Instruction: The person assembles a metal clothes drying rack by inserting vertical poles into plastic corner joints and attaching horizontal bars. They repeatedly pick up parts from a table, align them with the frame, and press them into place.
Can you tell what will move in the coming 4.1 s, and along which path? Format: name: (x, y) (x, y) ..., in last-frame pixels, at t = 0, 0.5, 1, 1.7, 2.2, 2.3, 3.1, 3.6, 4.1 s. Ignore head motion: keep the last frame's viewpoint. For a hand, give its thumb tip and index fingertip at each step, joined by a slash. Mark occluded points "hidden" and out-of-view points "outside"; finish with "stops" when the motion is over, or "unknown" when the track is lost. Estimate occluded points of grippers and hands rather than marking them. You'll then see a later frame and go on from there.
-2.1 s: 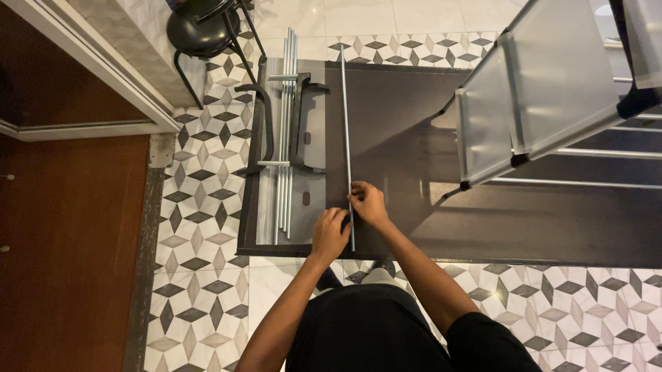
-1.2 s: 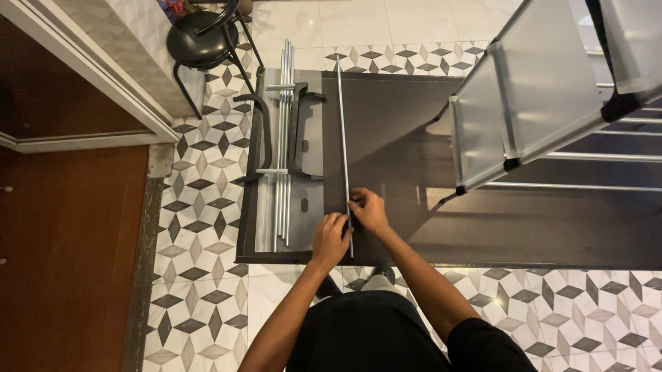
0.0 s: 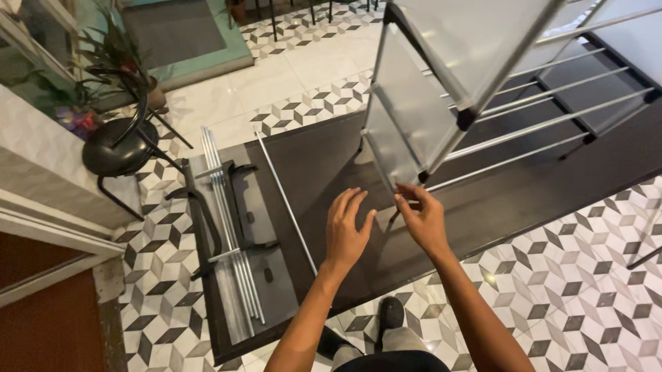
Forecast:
left hand: (374, 212)/(364, 193) (424, 167)/(412, 144) (485, 130)/(476, 104) (462, 164)/(456, 139) (459, 219)/(451, 194) (464, 229)/(456, 203) (541, 225)/(535, 201) (558, 185)/(551, 161) (538, 161)/(529, 137)
right hand: (398, 197)/(399, 183) (453, 155)/(452, 142) (488, 120)/(482, 104) (459, 155)/(448, 139) (486, 200)/(479, 187) (494, 212)/(488, 198) (576, 206)/(573, 192) (580, 168)/(576, 153) (552, 141)/(549, 124)

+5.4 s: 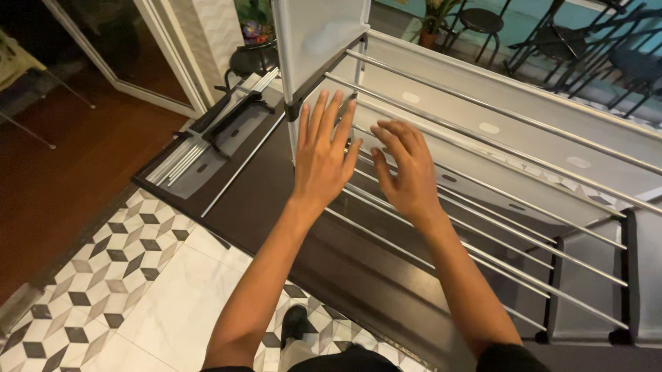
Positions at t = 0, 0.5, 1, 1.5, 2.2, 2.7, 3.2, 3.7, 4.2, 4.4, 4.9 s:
silver metal rod: (486, 141) (486, 141) (479, 137) (478, 138) (478, 138) (481, 145) (496, 153) (500, 140) (523, 145) (515, 153) (484, 153)
left hand: (358, 140)/(350, 101) (327, 129)/(319, 78) (314, 123)/(314, 81) (312, 119)/(311, 103) (312, 118)/(312, 108) (312, 118)/(314, 105) (327, 126)/(325, 89) (398, 149)/(400, 104) (473, 168)/(491, 122) (500, 182)/(522, 139) (582, 201)/(617, 170)
right hand: (374, 151)/(374, 127) (355, 103)/(351, 80) (327, 83)/(327, 69) (318, 74)/(329, 65) (318, 76)/(331, 74) (324, 88)/(335, 87) (356, 109)/(360, 101) (426, 119)/(423, 106) (519, 150)/(522, 135) (545, 170)/(553, 151) (608, 202)/(632, 174)

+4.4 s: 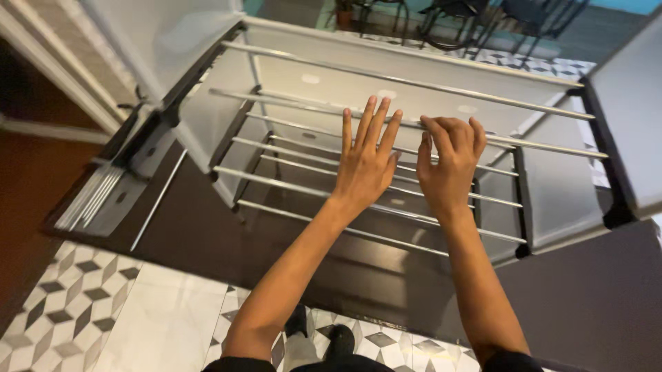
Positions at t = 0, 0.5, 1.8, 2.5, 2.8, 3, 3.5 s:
silver metal rod: (410, 123) (387, 128) (366, 122) (367, 125) (369, 122) (367, 120) (358, 130)
left hand: (395, 155)/(398, 111) (461, 156)/(478, 123) (547, 152)/(576, 137) (595, 155)/(586, 148) (592, 155)/(584, 153) (592, 155)/(586, 152) (589, 161)/(592, 153)
right hand: (425, 136)/(423, 117) (479, 152)/(488, 124) (585, 185)/(595, 165) (597, 192)/(612, 158) (603, 183)/(621, 155) (605, 179)/(618, 155) (609, 187)/(604, 175)

